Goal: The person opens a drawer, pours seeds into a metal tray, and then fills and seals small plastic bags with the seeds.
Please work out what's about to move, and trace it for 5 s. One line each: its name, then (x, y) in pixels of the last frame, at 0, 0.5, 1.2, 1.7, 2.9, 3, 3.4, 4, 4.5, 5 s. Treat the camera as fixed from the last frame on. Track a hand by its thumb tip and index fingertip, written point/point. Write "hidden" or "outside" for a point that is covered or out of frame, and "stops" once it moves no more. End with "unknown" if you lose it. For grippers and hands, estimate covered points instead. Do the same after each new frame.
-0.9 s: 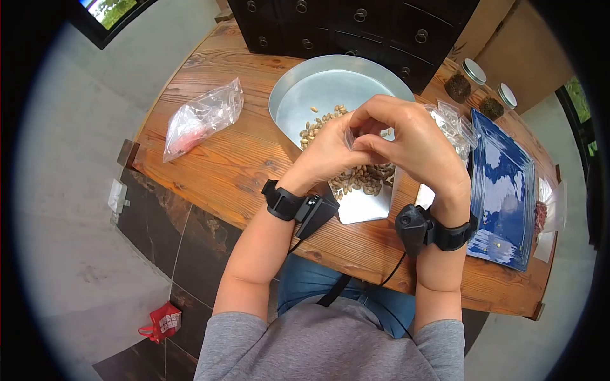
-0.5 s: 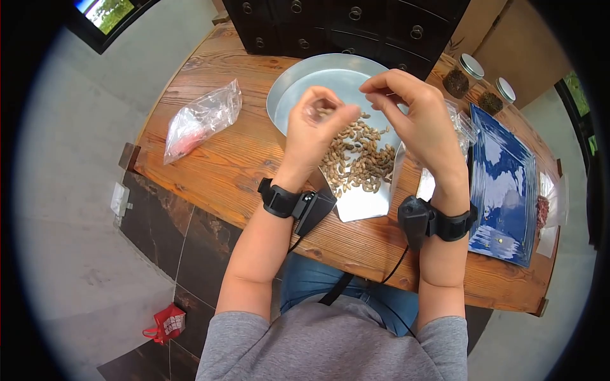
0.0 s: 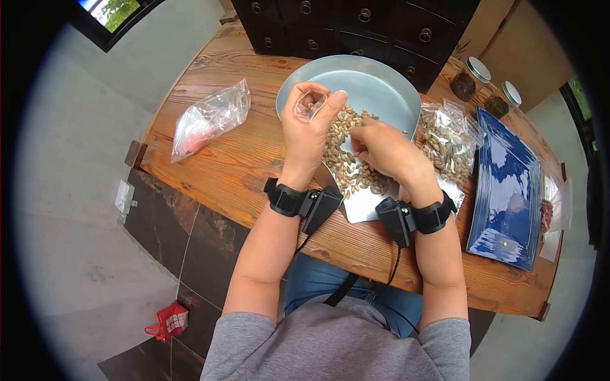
small clear plastic bag: (309, 106) (307, 105) (309, 105) (312, 105) (335, 109) stops
left hand: (344, 95)/(327, 91) (341, 95)/(325, 90) (345, 96)/(328, 92) (347, 98)/(332, 94) (366, 111)/(357, 100) (366, 110)/(358, 100) (365, 112)/(357, 102) (356, 102)/(353, 97) stops
right hand: (361, 154)/(356, 144) (384, 141)/(381, 142) (374, 147)/(374, 147) (371, 131)/(366, 130) (396, 117)/(392, 112) (412, 125)/(409, 118) (496, 189)/(495, 187) (386, 158)/(384, 138) (374, 144)/(364, 132) (371, 146)/(366, 137)

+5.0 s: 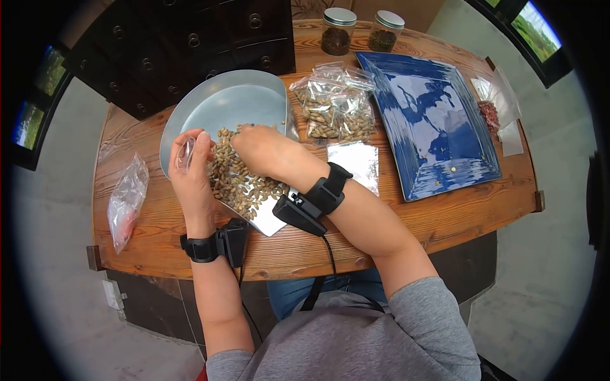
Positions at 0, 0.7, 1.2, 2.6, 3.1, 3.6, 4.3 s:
small clear plastic bag: (186, 153) (188, 154) (219, 155) (190, 152) (219, 152) (217, 156) (206, 148)
left hand: (204, 135)/(202, 128) (212, 138)/(201, 131) (244, 155)/(235, 138) (210, 139)/(201, 137) (241, 152)/(229, 141) (243, 159)/(230, 134) (245, 156)/(220, 120)
right hand: (251, 157)/(245, 150) (251, 143)/(248, 141) (213, 143)/(210, 136) (264, 164)/(252, 156) (234, 141)/(232, 133) (212, 164)/(202, 152) (212, 135)/(203, 130)

